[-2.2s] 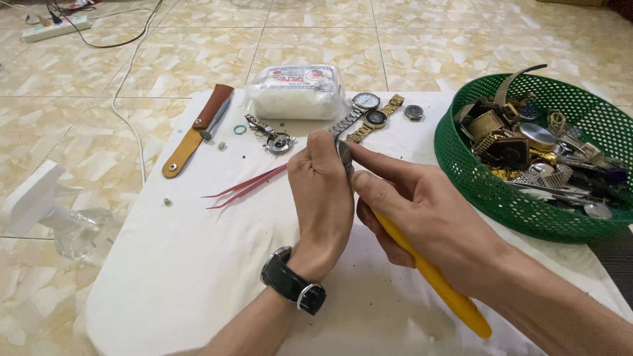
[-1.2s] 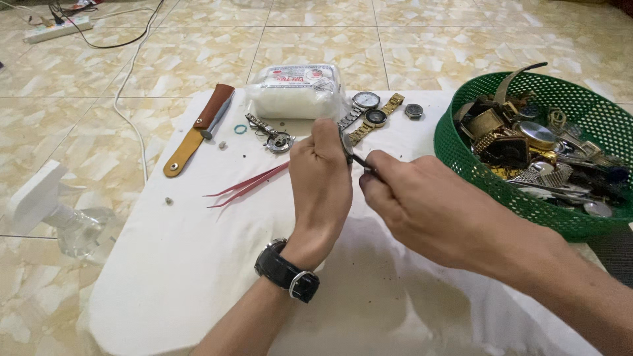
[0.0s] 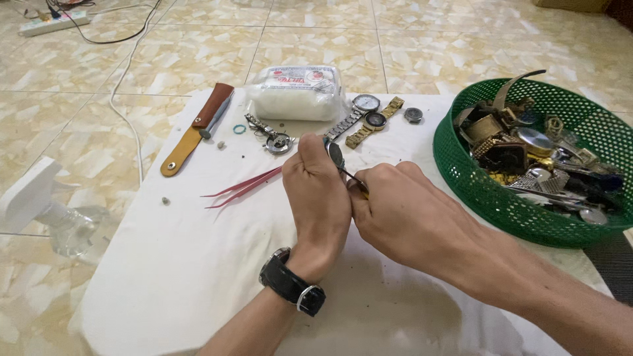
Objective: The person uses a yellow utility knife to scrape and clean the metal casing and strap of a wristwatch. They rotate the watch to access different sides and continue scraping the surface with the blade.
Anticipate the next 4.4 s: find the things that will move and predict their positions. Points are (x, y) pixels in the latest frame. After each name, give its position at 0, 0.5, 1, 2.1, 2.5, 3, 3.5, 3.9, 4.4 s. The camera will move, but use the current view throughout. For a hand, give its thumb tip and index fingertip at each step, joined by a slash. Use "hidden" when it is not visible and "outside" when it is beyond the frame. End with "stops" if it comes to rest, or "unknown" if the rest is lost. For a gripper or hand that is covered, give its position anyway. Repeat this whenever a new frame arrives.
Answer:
yellow utility knife: (405, 225) (403, 223) (393, 226) (383, 223) (418, 230) (421, 205) stops
wristwatch with green strap: (334, 154) (334, 152) (328, 149) (324, 146) (339, 150) (354, 143) (350, 144) stops
left hand: (313, 140)/(314, 173) (311, 137)/(311, 171) (307, 135)/(310, 174) (305, 137)/(300, 170) (317, 131)/(347, 175) (337, 129)/(338, 160) (335, 130)/(338, 159) (331, 133)/(335, 159) (328, 128)/(336, 152)
right hand: (357, 188)/(376, 224) (361, 192)/(376, 224) (356, 194)/(369, 226) (340, 170)/(361, 214) (374, 162)/(384, 203) (379, 166)/(405, 196) (375, 175)/(409, 206) (368, 172)/(399, 207) (366, 172)/(392, 203)

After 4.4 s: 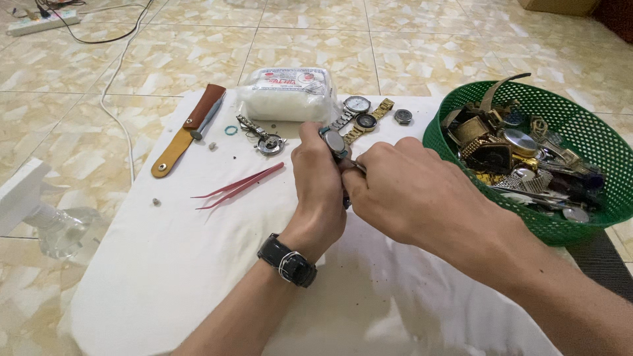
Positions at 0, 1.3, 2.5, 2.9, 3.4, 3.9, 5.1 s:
yellow utility knife: (408, 206) (401, 203) (444, 211) (404, 194) (398, 199) (400, 204) (410, 204)
wristwatch with green strap: (334, 142) (324, 131) (297, 117) (320, 110) (323, 123) (325, 126) (333, 137)
left hand: (317, 128)/(325, 152) (305, 123)/(305, 151) (276, 115)/(282, 147) (303, 103)/(300, 135) (302, 112)/(302, 143) (305, 113)/(303, 145) (318, 126)/(307, 152)
right hand: (354, 172)/(379, 203) (350, 163)/(379, 196) (380, 152)/(405, 178) (347, 145)/(387, 178) (347, 157)/(371, 187) (348, 161)/(378, 193) (353, 171)/(383, 198)

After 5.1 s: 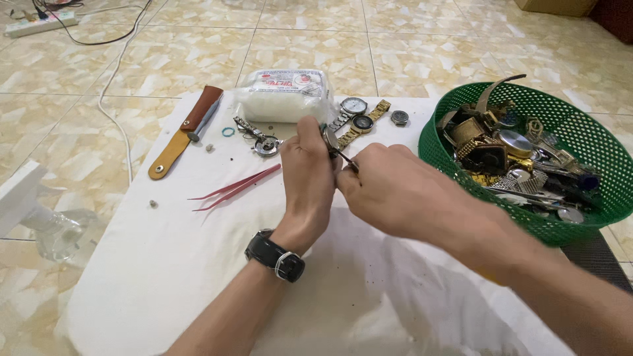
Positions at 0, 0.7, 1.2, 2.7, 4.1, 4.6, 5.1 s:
yellow utility knife: (405, 206) (388, 207) (376, 201) (403, 204) (394, 221) (396, 224) (402, 204)
wristwatch with green strap: (329, 139) (315, 139) (300, 135) (326, 138) (319, 143) (321, 145) (341, 161)
left hand: (315, 128)/(304, 154) (299, 130)/(295, 160) (289, 125)/(294, 158) (313, 123)/(302, 153) (304, 132)/(297, 160) (308, 134)/(300, 166) (316, 135)/(348, 163)
right hand: (349, 173)/(378, 200) (335, 178)/(362, 203) (331, 170)/(346, 194) (349, 170)/(377, 191) (336, 171)/(357, 204) (341, 176)/(366, 204) (347, 176)/(353, 194)

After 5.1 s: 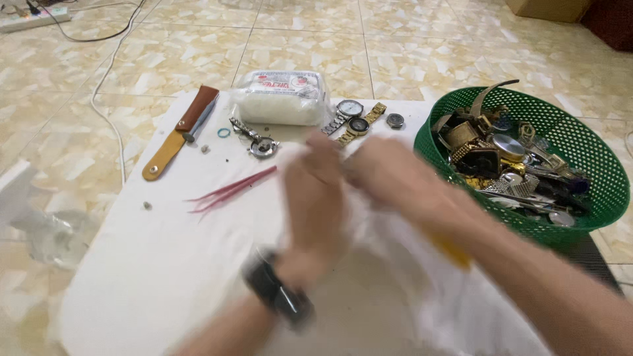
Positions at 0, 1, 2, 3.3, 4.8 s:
yellow utility knife: (401, 208) (391, 224) (381, 228) (405, 236) (387, 231)
wristwatch with green strap: (341, 163) (324, 147) (313, 147) (331, 150) (318, 145)
left hand: (318, 137)/(348, 166) (306, 133)/(333, 163) (292, 133)/(317, 169) (309, 130)/(339, 170) (297, 124)/(326, 162)
right hand: (348, 179)/(353, 196) (338, 177)/(361, 210) (331, 175)/(351, 212) (349, 179)/(365, 215) (338, 181)/(353, 211)

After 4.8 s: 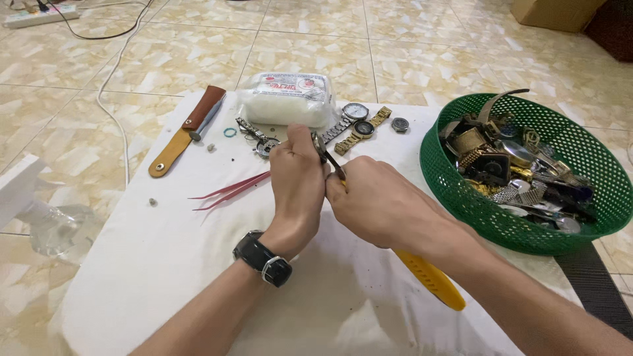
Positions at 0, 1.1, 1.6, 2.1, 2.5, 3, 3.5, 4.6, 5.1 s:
yellow utility knife: (388, 233) (386, 235) (388, 234) (388, 236) (392, 237) (406, 236) (402, 247) (393, 250) (380, 248)
wristwatch with green strap: (319, 146) (317, 144) (319, 143) (321, 144) (322, 146) (332, 154) (330, 159) (322, 163) (313, 159)
left hand: (299, 125)/(327, 163) (298, 126)/(327, 165) (302, 121)/(325, 162) (305, 124)/(327, 162) (308, 126)/(331, 165) (320, 137)/(336, 167) (314, 145)/(343, 178) (293, 148)/(324, 180) (296, 147)/(324, 188)
right hand: (340, 183)/(355, 213) (336, 178)/(348, 215) (337, 179)/(350, 211) (342, 180)/(350, 212) (341, 188)/(352, 213) (347, 184)/(363, 213) (347, 190)/(358, 224) (341, 195)/(350, 229) (334, 182)/(343, 226)

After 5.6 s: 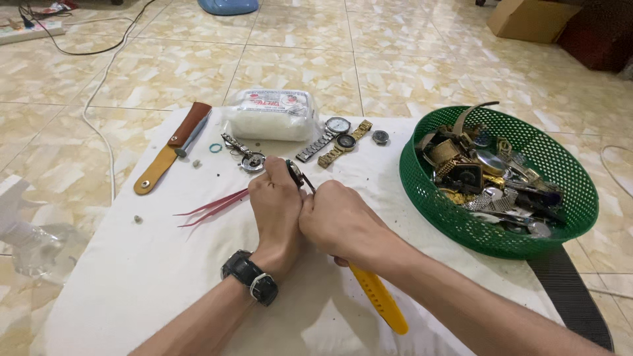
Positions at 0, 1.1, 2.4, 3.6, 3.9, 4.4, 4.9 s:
yellow utility knife: (352, 259) (356, 258) (366, 212) (366, 212) (366, 212) (366, 212) hidden
wristwatch with green strap: (295, 173) (304, 178) (349, 151) (353, 154) (352, 156) (355, 156) (313, 162)
left hand: (272, 159)/(301, 194) (280, 161)/(306, 193) (348, 156)/(350, 180) (361, 171)/(360, 156) (356, 167)/(356, 158) (347, 149)/(362, 172) (310, 143)/(331, 150)
right hand: (316, 197)/(317, 236) (314, 204)/(326, 231) (353, 157)/(339, 149) (349, 167)/(345, 153) (345, 178)/(344, 163) (349, 164)/(345, 158) (328, 188)/(348, 170)

